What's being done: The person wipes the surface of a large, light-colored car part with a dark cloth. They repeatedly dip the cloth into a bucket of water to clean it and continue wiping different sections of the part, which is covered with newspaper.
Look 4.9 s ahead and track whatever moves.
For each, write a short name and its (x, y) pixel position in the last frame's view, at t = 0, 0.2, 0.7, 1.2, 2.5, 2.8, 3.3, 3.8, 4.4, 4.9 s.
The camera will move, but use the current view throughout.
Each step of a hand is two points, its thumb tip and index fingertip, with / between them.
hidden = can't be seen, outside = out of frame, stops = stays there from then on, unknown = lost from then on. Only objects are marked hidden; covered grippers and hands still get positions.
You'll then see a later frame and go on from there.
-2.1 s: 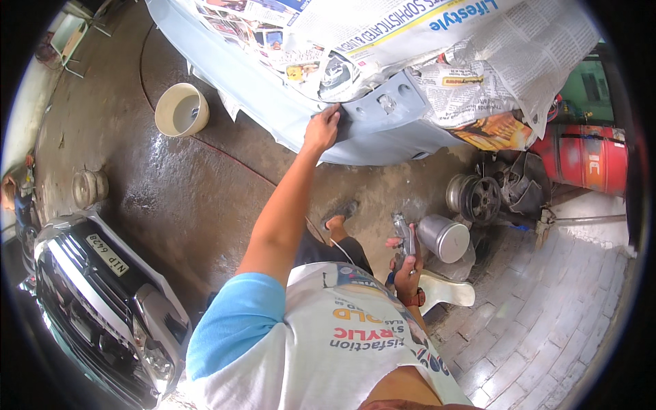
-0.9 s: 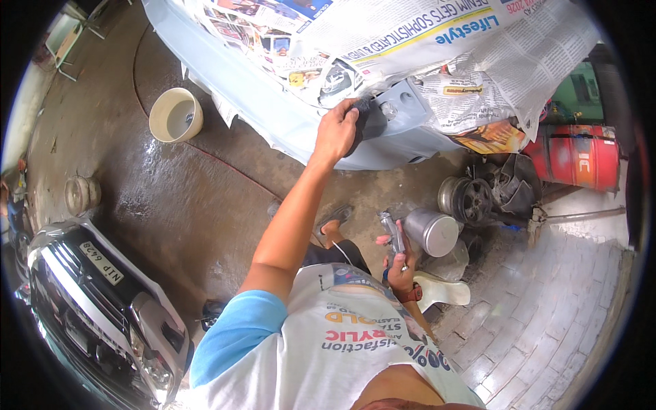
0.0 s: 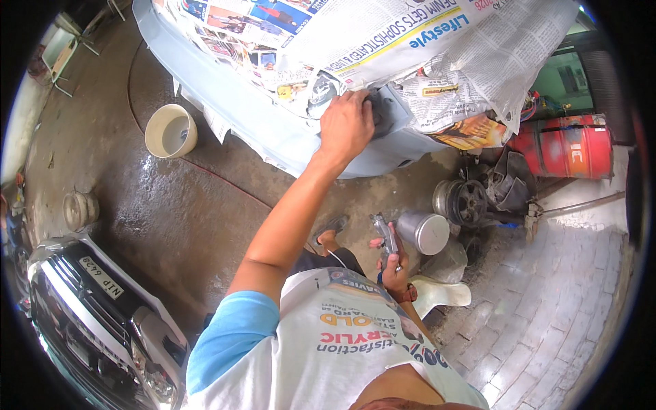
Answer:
dark cloth: (379, 113) (397, 109) (368, 134) (372, 152) (349, 136) (351, 134) (347, 131) (350, 141) (367, 134) (384, 133)
metal paint spray gun with cup: (406, 233) (406, 233) (404, 232) (402, 232) (398, 234) (398, 235) (397, 238) (398, 243) (392, 241) (385, 231)
left hand: (367, 106)/(368, 97) (389, 111)/(389, 101) (364, 133)/(366, 123) (369, 125)/(368, 121) (345, 138)/(347, 129) (345, 137)/(350, 126) (343, 133)/(342, 125) (349, 138)/(352, 130) (362, 132)/(365, 124) (381, 133)/(388, 120)
right hand: (393, 251)/(391, 225) (393, 251)/(392, 225) (392, 251)/(390, 224) (389, 251)/(387, 224) (387, 252)/(384, 225) (387, 255)/(384, 227) (386, 258)/(383, 230) (385, 261)/(383, 234) (379, 261)/(378, 232) (371, 253)/(370, 225)

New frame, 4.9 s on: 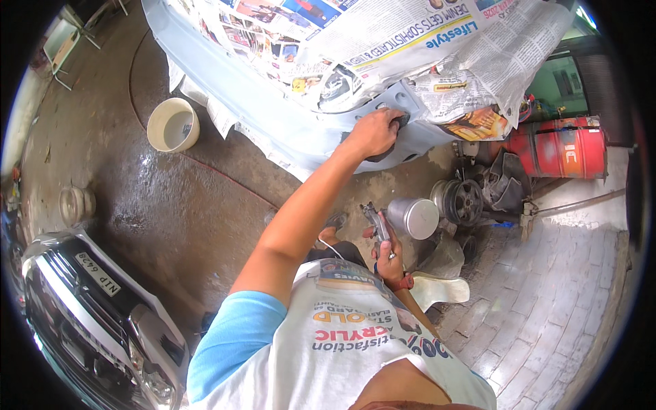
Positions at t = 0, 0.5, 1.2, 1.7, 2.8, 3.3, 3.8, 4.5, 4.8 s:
dark cloth: (396, 127) (413, 114) (305, 157) (352, 132) (293, 143) (356, 160) (368, 148) (351, 137) (330, 139)
metal paint spray gun with cup: (397, 219) (404, 209) (411, 198) (399, 197) (370, 198) (380, 200) (383, 202) (391, 204) (389, 199)
left hand: (393, 126)/(400, 115) (405, 123)/(412, 108) (308, 147)/(303, 137) (360, 147)/(363, 132) (306, 158)/(310, 136) (342, 141)/(349, 134) (362, 131)/(367, 127) (357, 150)/(363, 133) (326, 154)/(338, 135)
right hand: (384, 239)/(382, 214) (398, 229)/(388, 206) (410, 218)/(396, 197) (394, 211)/(384, 192) (356, 212)/(355, 196) (368, 213)/(366, 195) (374, 212)/(368, 198) (381, 215)/(375, 199) (380, 211)/(373, 194)

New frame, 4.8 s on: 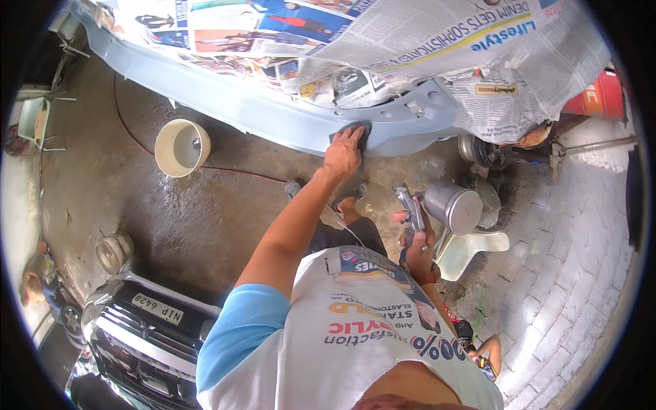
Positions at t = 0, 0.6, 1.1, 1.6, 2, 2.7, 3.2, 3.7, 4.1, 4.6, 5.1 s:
dark cloth: (355, 133) (235, 119) (226, 107) (329, 138) (397, 156) (416, 144) (443, 142) (386, 142) (358, 207) (302, 307) (293, 288)
metal paint spray gun with cup: (433, 209) (420, 206) (408, 202) (411, 199) (459, 196) (491, 198) (501, 202) (507, 202) (480, 188) (453, 178) (437, 203)
left hand: (354, 151)/(362, 127) (263, 124)/(257, 105) (252, 112)/(246, 90) (348, 151)/(348, 127) (389, 151)/(394, 128) (417, 135)/(414, 105) (440, 138)/(412, 118) (396, 162)/(413, 132) (344, 201)/(338, 189) (291, 304)/(291, 301) (291, 294)/(290, 285)
right hand: (426, 230)/(414, 199) (413, 228)/(403, 201) (399, 225)/(392, 197) (399, 224)/(395, 195) (454, 221)/(440, 185) (491, 224)/(472, 190) (504, 228)/(482, 194) (507, 221)/(486, 199) (479, 208)/(465, 189) (451, 199)/(437, 184) (432, 224)/(419, 207)

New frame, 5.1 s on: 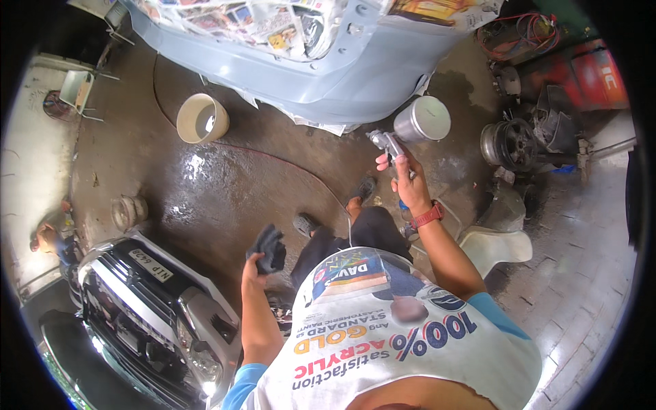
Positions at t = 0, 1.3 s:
dark cloth: (268, 249) (400, 109)
metal paint spray gun with cup: (405, 132) (450, 115)
left hand: (263, 253)/(266, 246) (400, 107)/(363, 114)
right hand: (398, 154)/(387, 141) (452, 135)/(432, 117)

